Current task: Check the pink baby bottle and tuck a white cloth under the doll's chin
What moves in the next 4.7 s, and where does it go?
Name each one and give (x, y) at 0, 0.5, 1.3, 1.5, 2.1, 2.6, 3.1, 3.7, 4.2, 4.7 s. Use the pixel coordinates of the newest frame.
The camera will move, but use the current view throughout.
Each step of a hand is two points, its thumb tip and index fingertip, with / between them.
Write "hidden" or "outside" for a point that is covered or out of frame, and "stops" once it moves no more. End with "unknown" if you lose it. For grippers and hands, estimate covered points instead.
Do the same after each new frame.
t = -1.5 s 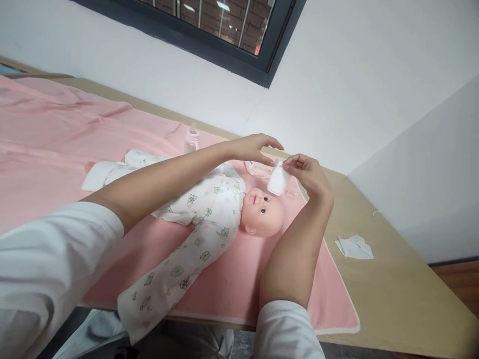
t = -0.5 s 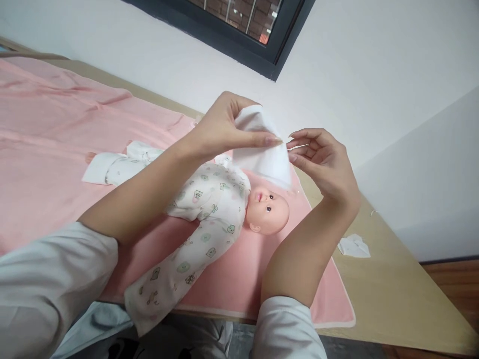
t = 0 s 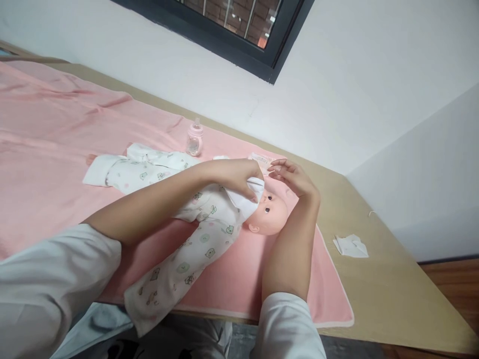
white cloth: (249, 195) (250, 195) (252, 188) (254, 187) (255, 193) (256, 189) (254, 182) (252, 193) (252, 186) (255, 184)
left hand: (254, 198)/(250, 195) (251, 197)/(247, 192) (252, 188)/(250, 188) (254, 186)/(252, 188) (253, 192)/(254, 194) (254, 188)/(255, 190) (251, 185)/(252, 184) (248, 194)/(249, 193) (248, 187)/(249, 187) (250, 181)/(250, 184)
right hand: (273, 168)/(272, 164) (271, 176)/(269, 175) stops

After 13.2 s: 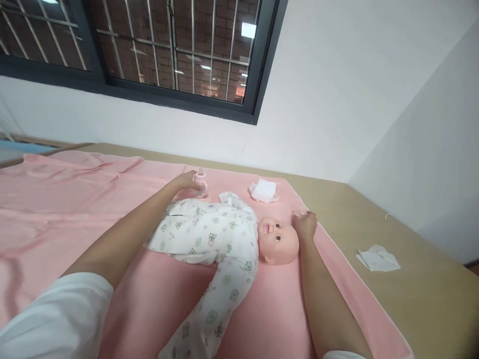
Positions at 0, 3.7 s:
clear bottle cap: (297, 216) (314, 201)
right hand: (294, 214)/(306, 210) (303, 208)/(320, 193)

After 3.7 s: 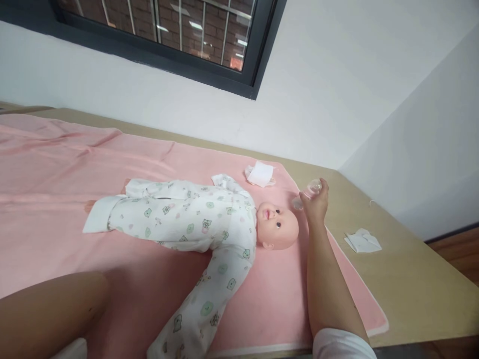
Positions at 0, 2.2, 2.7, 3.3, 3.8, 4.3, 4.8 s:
right hand: (301, 193)/(320, 179) (430, 203)/(462, 184) (295, 279)/(284, 268) (282, 283)/(271, 277) (280, 282)/(270, 277) (345, 235)/(330, 227) (314, 182)/(333, 172)

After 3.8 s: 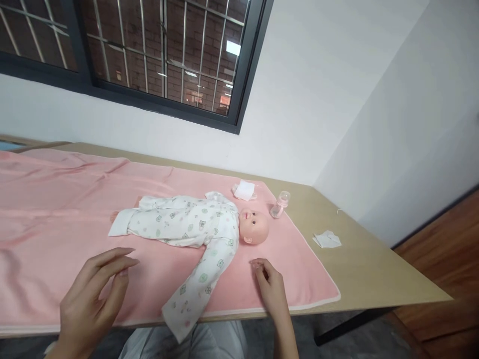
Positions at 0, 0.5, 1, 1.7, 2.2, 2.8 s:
pink baby bottle: (279, 206) (279, 206) (279, 206) (277, 205) (233, 186) (215, 189)
clear bottle cap: (284, 197) (284, 197) (284, 197) (286, 195) (250, 175) (227, 182)
left hand: (124, 271)/(138, 261) (197, 243)/(209, 247) (220, 237)/(228, 243) (226, 223)/(230, 230) (220, 194)/(224, 182) (214, 196)/(219, 183)
right hand: (256, 262)/(251, 263) (288, 219)/(283, 217) (283, 193)/(295, 185) (278, 196)/(289, 188) (241, 179)/(250, 165) (218, 187)/(224, 173)

